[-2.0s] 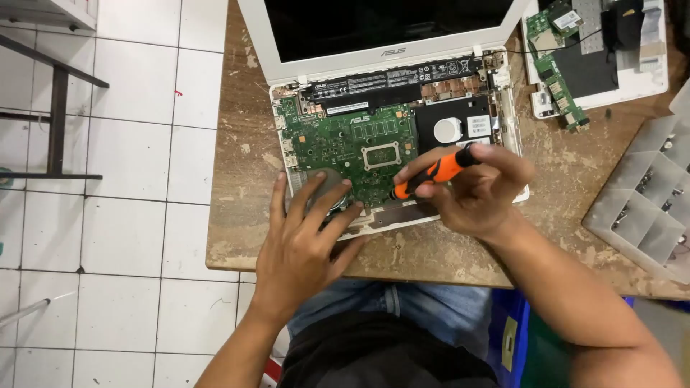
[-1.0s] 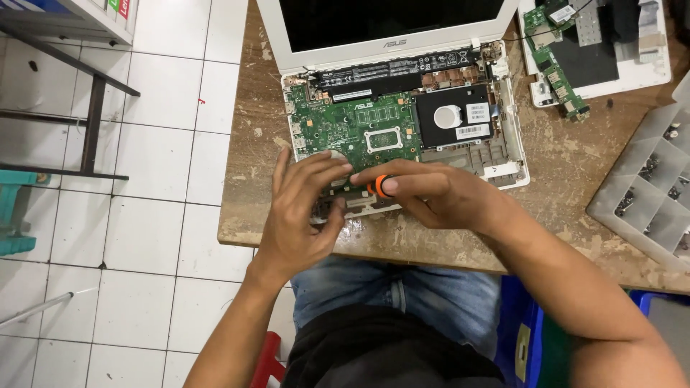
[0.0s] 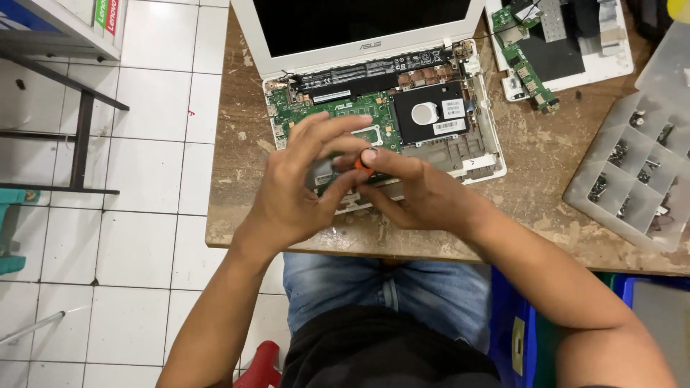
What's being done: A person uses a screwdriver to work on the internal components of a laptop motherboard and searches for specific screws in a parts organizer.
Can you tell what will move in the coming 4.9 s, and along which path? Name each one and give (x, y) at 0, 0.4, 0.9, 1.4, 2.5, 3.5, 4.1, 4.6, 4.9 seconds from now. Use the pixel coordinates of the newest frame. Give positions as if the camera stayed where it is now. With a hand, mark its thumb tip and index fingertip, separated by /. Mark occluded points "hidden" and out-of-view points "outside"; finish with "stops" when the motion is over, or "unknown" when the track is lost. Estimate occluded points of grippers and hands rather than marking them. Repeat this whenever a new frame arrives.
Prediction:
orange and black screwdriver: (362, 164) (358, 160) (366, 163) (367, 173) (360, 177) (465, 75) (453, 84) (456, 88) (537, 127)
left hand: (363, 173)/(364, 122) (372, 163)/(363, 111) (320, 154)/(329, 105) (338, 185)/(337, 167) (336, 185)/(332, 160) (351, 196)/(352, 179) (356, 196)/(352, 183) (367, 199)/(362, 166) (383, 196)/(372, 172)
right hand: (362, 191)/(372, 163) (354, 188)/(365, 155) (363, 184)/(377, 151) (362, 189)/(371, 157) (357, 197)/(364, 174) (445, 86)/(510, 44) (433, 101)/(485, 53) (433, 105)/(489, 57) (499, 144)/(604, 104)

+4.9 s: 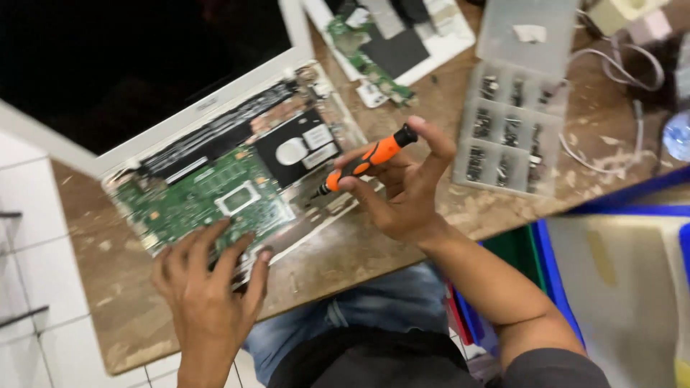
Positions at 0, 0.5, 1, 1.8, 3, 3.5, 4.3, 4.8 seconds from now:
orange and black screwdriver: (364, 162) (597, 145) (619, 135) (616, 139) (586, 142) (590, 133) (596, 132) (590, 134)
left hand: (270, 256)/(248, 238) (444, 200)/(442, 181) (520, 167)/(517, 153) (492, 153)/(512, 138) (518, 154)/(519, 136) (547, 162)/(534, 147) (548, 165)/(539, 143) (546, 150)/(541, 146)
right hand: (345, 181)/(405, 130) (582, 148)/(662, 130) (598, 138)/(688, 118) (588, 149)/(680, 132) (561, 150)/(639, 134) (592, 134)/(641, 119) (600, 135)/(640, 121) (585, 139)/(645, 124)

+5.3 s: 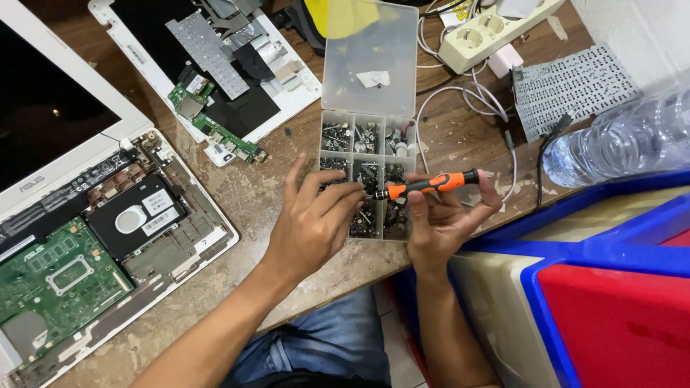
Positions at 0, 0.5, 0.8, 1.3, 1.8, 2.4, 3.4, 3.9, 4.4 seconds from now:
orange and black screwdriver: (427, 185) (417, 195) (274, 220) (31, 275) (60, 231) (27, 278) (22, 297) outside outside
left hand: (360, 201)/(363, 196) (342, 225)/(329, 191) (179, 275)/(162, 264) (90, 328)/(43, 314) (82, 327)/outside (67, 331)/(31, 316) outside outside (0, 326)/outside
right hand: (414, 194)/(483, 179) (396, 207)/(483, 186) (265, 222)/(313, 194) (45, 288)/(10, 241) (76, 241)/(43, 190) (48, 283)/(0, 244) (49, 305)/outside (9, 328)/outside (17, 320)/outside

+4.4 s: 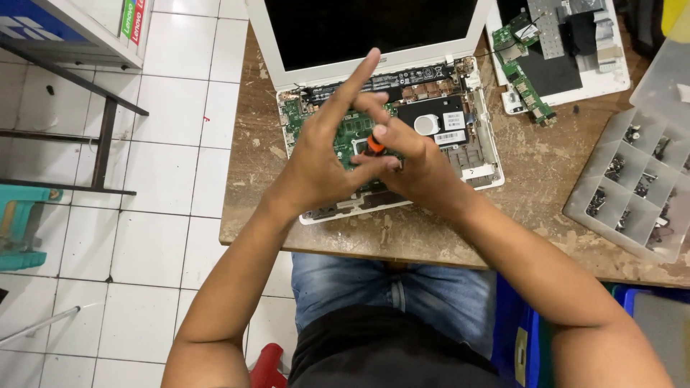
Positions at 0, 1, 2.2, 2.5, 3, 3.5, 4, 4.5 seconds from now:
orange and black screwdriver: (375, 143) (379, 143) (383, 143) (370, 143) (370, 147) (375, 145) (484, 137) (689, 194)
left hand: (400, 161)/(369, 58) (348, 175)/(339, 139) (357, 178)/(341, 148) (357, 178)/(341, 147) (358, 178)/(341, 147) (358, 177)/(341, 148) (353, 186)/(369, 172) (555, 205)/(566, 188)
right hand: (362, 162)/(377, 136) (357, 161)/(376, 135) (374, 159)/(396, 126) (364, 160)/(370, 129) (367, 160)/(373, 131) (365, 159)/(383, 129) (450, 151)/(540, 112) (640, 192)/outside

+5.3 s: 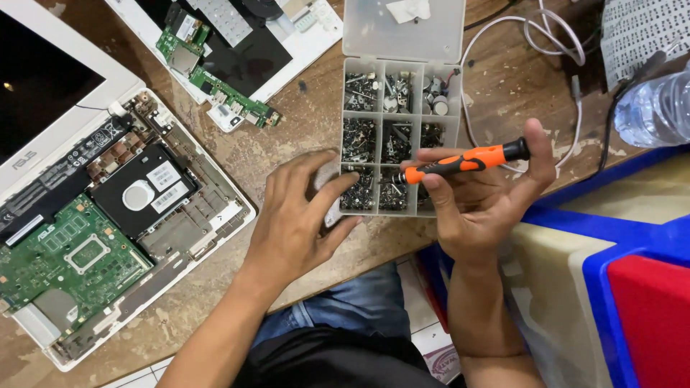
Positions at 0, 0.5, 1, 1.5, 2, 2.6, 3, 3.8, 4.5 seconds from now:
orange and black screwdriver: (464, 163) (430, 158) (429, 151) (467, 139) (469, 147) (435, 165) (434, 161) (469, 136) (468, 135)
left hand: (360, 217)/(352, 175) (362, 212)/(345, 175) (368, 218)/(350, 187) (369, 219)/(362, 184) (369, 216)/(366, 179) (368, 216)/(354, 173) (370, 216)/(353, 172) (408, 189)/(399, 171) (402, 183)/(393, 175)
right hand: (430, 171)/(528, 128) (403, 171)/(472, 122) (401, 163)/(474, 113) (441, 146)/(539, 106) (445, 151)/(530, 119) (411, 174)/(467, 157) (412, 170)/(469, 143) (467, 140)/(525, 103) (464, 138)/(521, 103)

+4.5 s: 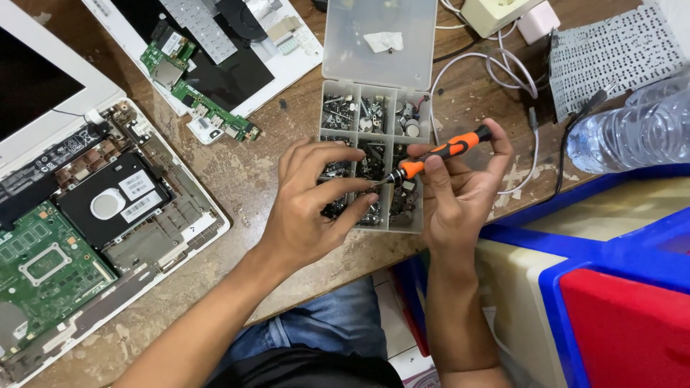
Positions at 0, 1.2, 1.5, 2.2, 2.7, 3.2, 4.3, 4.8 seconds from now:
orange and black screwdriver: (438, 154) (467, 156) (430, 148) (393, 152) (322, 111) (305, 47) (253, 54) (234, 95)
clear plastic screw organizer box: (373, 156) (373, 156) (373, 156) (344, 160) (295, 146) (292, 148) (271, 144) (271, 144)
left hand: (376, 196)/(367, 187) (380, 235)/(366, 217) (353, 236)/(342, 229) (299, 82)/(275, 25) (218, 58)/(224, 48) (207, 57)/(202, 42) (215, 170)/(248, 151) (201, 167)/(231, 156)
right hand: (434, 156)/(485, 127) (466, 155)/(531, 123) (430, 145)/(478, 112) (394, 146)/(434, 104) (315, 115)/(341, 61) (293, 52)/outside (241, 89)/outside (234, 132)/(208, 52)

